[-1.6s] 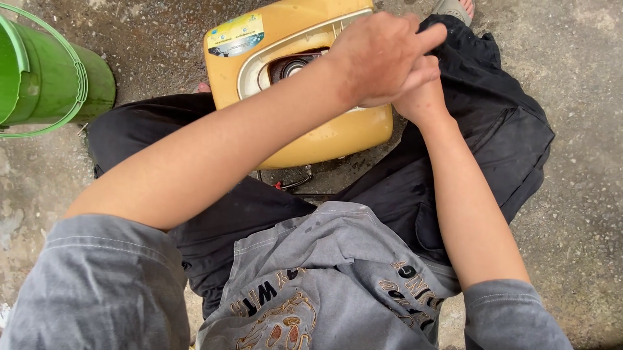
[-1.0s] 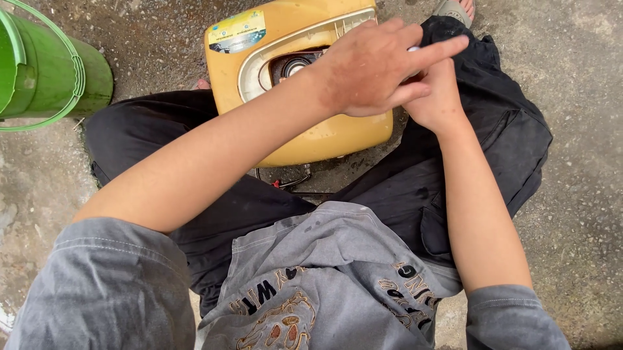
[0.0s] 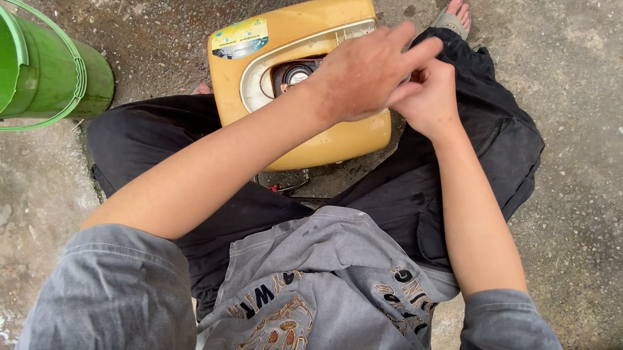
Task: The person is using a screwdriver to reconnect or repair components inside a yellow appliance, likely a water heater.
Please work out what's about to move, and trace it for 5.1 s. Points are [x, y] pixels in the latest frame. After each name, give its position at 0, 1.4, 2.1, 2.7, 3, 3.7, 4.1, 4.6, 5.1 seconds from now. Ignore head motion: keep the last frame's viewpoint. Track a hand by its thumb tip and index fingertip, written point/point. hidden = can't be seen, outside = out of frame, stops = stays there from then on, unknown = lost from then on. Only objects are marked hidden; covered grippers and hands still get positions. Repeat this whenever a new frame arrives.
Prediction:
grey and blue screwdriver: [409, 76] [397, 82] [402, 65] [405, 66] [404, 67] [403, 68] [402, 68] [401, 67] [407, 70]
left hand: [414, 82]/[424, 53] [403, 87]/[392, 64] [403, 81]/[402, 69] [396, 88]/[406, 78] [404, 82]/[399, 70] [397, 90]/[406, 73] [397, 84]/[401, 69] [394, 80]/[396, 77] [397, 90]/[407, 80]
right hand: [390, 90]/[397, 76] [386, 103]/[385, 93] [381, 82]/[399, 79] [382, 95]/[384, 78] [386, 82]/[404, 83] [384, 98]/[387, 87] [381, 91]/[387, 83] [383, 101]/[382, 90] [389, 97]/[392, 89]

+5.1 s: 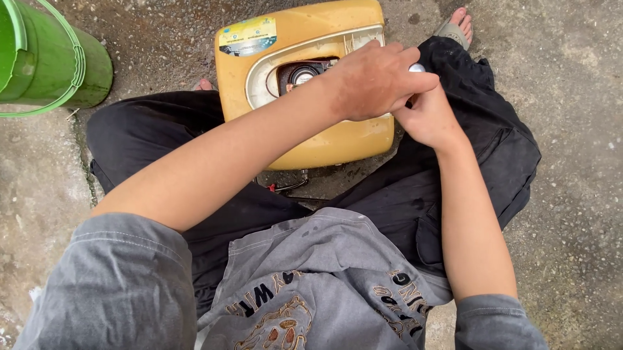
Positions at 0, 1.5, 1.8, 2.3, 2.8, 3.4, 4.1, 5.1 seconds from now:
grey and blue screwdriver: [416, 71] [353, 116] [338, 138] [299, 122] [294, 140] [286, 148] [273, 81] [296, 81]
small metal clamp with screw: hidden hidden hidden hidden [458, 187] [550, 197] [303, 103] [306, 102]
left hand: [405, 91]/[416, 81] [337, 134]/[350, 114] [331, 153]/[338, 126] [300, 136]/[299, 110] [298, 151]/[294, 128] [291, 157]/[292, 135] [298, 116]/[281, 73] [301, 99]/[295, 82]
right hand: [395, 98]/[399, 90] [378, 114]/[370, 107] [547, 159]/[564, 129] [464, 206]/[466, 202] [457, 189]/[458, 187] [557, 203]/[558, 200] [314, 118]/[310, 101] [310, 109]/[306, 99]

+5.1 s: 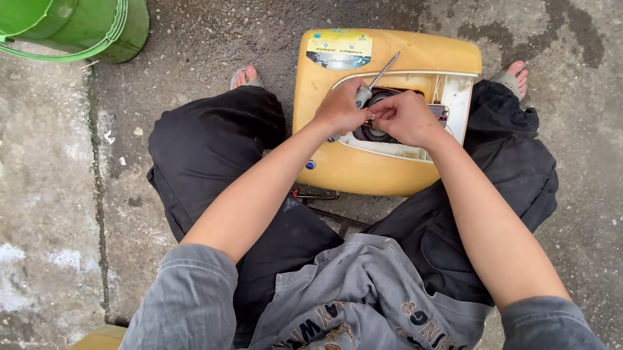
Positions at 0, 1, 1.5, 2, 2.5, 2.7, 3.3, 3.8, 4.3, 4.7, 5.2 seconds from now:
grey and blue screwdriver: [366, 91] [368, 94] [368, 91] [374, 95] [373, 95] [366, 90] [349, 82] [390, 76] [391, 75] [396, 74] [389, 70]
left hand: [368, 112]/[363, 91] [358, 121]/[355, 117] [353, 116]/[356, 117] [360, 114]/[358, 106] [371, 109]/[359, 104] [361, 102]/[354, 95] [346, 81]/[338, 56] [405, 75]/[402, 49] [408, 75]/[413, 41] [409, 83]/[415, 51] [406, 75]/[408, 43]
right hand: [375, 125]/[373, 113] [376, 122]/[371, 114] [379, 121]/[373, 114] [379, 121]/[375, 118] [383, 122]/[376, 116] [395, 109]/[392, 102] [377, 113]/[377, 105] [375, 113]/[375, 111] [377, 112]/[378, 111] stops

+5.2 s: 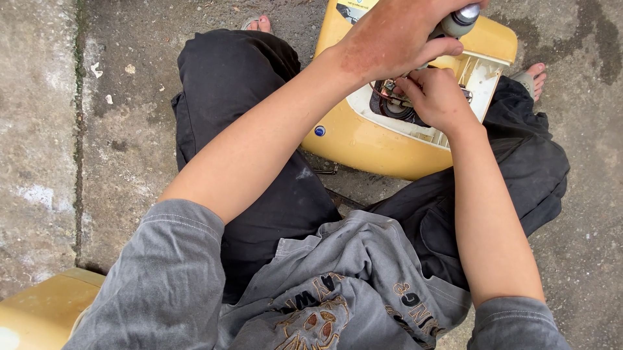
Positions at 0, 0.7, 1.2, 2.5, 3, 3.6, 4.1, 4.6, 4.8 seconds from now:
grey and blue screwdriver: [443, 35] [440, 40] [428, 38] [403, 15] [405, 16] [409, 18] [408, 20] [406, 25] [401, 41]
left hand: [458, 45]/[476, 5] [447, 53]/[465, 16] [412, 67]/[421, 50] [411, 22]/[407, 30] [412, 23]/[407, 31] [417, 25]/[411, 29] [416, 27]/[411, 31] [408, 42]/[399, 35] [400, 59]/[390, 64]
right hand: [404, 83]/[402, 89] [396, 90]/[400, 86] [395, 89]/[399, 86] [394, 90]/[391, 85] [395, 90]/[388, 85] [397, 91]/[390, 82] [395, 94]/[391, 82] stops

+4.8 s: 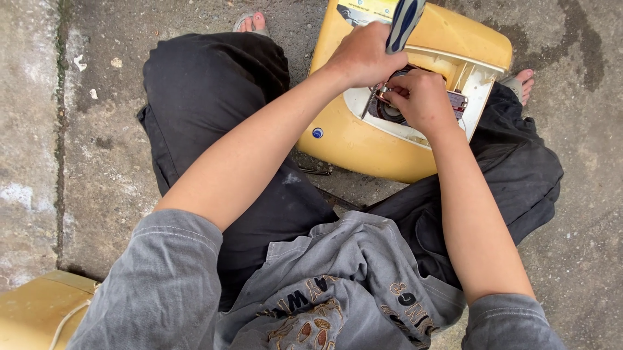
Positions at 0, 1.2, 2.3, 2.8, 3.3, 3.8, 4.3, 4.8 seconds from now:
grey and blue screwdriver: [397, 41] [401, 88] [438, 48] [436, 49] [436, 58] [438, 69] [436, 74] [434, 69]
small metal clamp with screw: [384, 90] [441, 70] [450, 77] [447, 82] [443, 87] [438, 96] [434, 101] [432, 96]
left hand: [396, 60]/[386, 65] [395, 105]/[382, 98] [450, 74]/[429, 86] [445, 75]/[425, 90] [446, 82]/[426, 92] [438, 99]/[422, 105] [433, 102]/[425, 104] [431, 91]/[425, 94]
right hand: [391, 98]/[389, 84] [457, 64]/[451, 56] [447, 82]/[458, 75] [439, 88]/[451, 77] [433, 97]/[448, 88] [428, 107]/[442, 97] [424, 110]/[438, 102] [427, 106]/[439, 104]

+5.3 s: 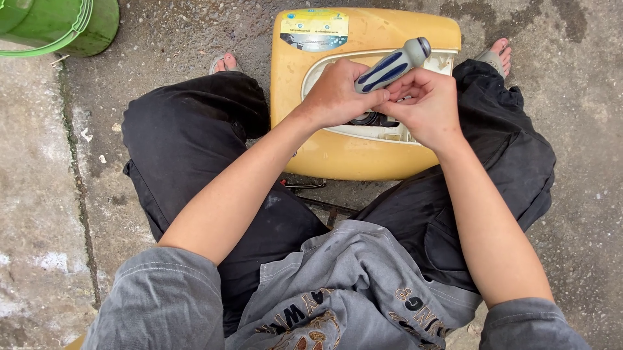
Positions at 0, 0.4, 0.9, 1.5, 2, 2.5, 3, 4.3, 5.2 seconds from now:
grey and blue screwdriver: [382, 76] [359, 63] [346, 65] [347, 67] [343, 61] [347, 68] [345, 71] [337, 51] [343, 45]
small metal clamp with screw: [375, 91] [364, 88] [356, 90] [357, 91] [356, 89] [355, 92] [357, 93] [352, 94] [351, 94]
left hand: [382, 97]/[372, 97] [362, 83]/[359, 89] [353, 82]/[352, 92] [358, 82]/[350, 90] [351, 79]/[348, 88] [350, 88]/[350, 95] [351, 89]/[348, 97] [343, 69]/[344, 71] [355, 57]/[356, 65]
right hand: [378, 106]/[393, 96] [367, 93]/[376, 80] [360, 99]/[362, 90] [364, 89]/[359, 88] [365, 92]/[366, 88] [359, 102]/[358, 87] [364, 99]/[364, 97] stops

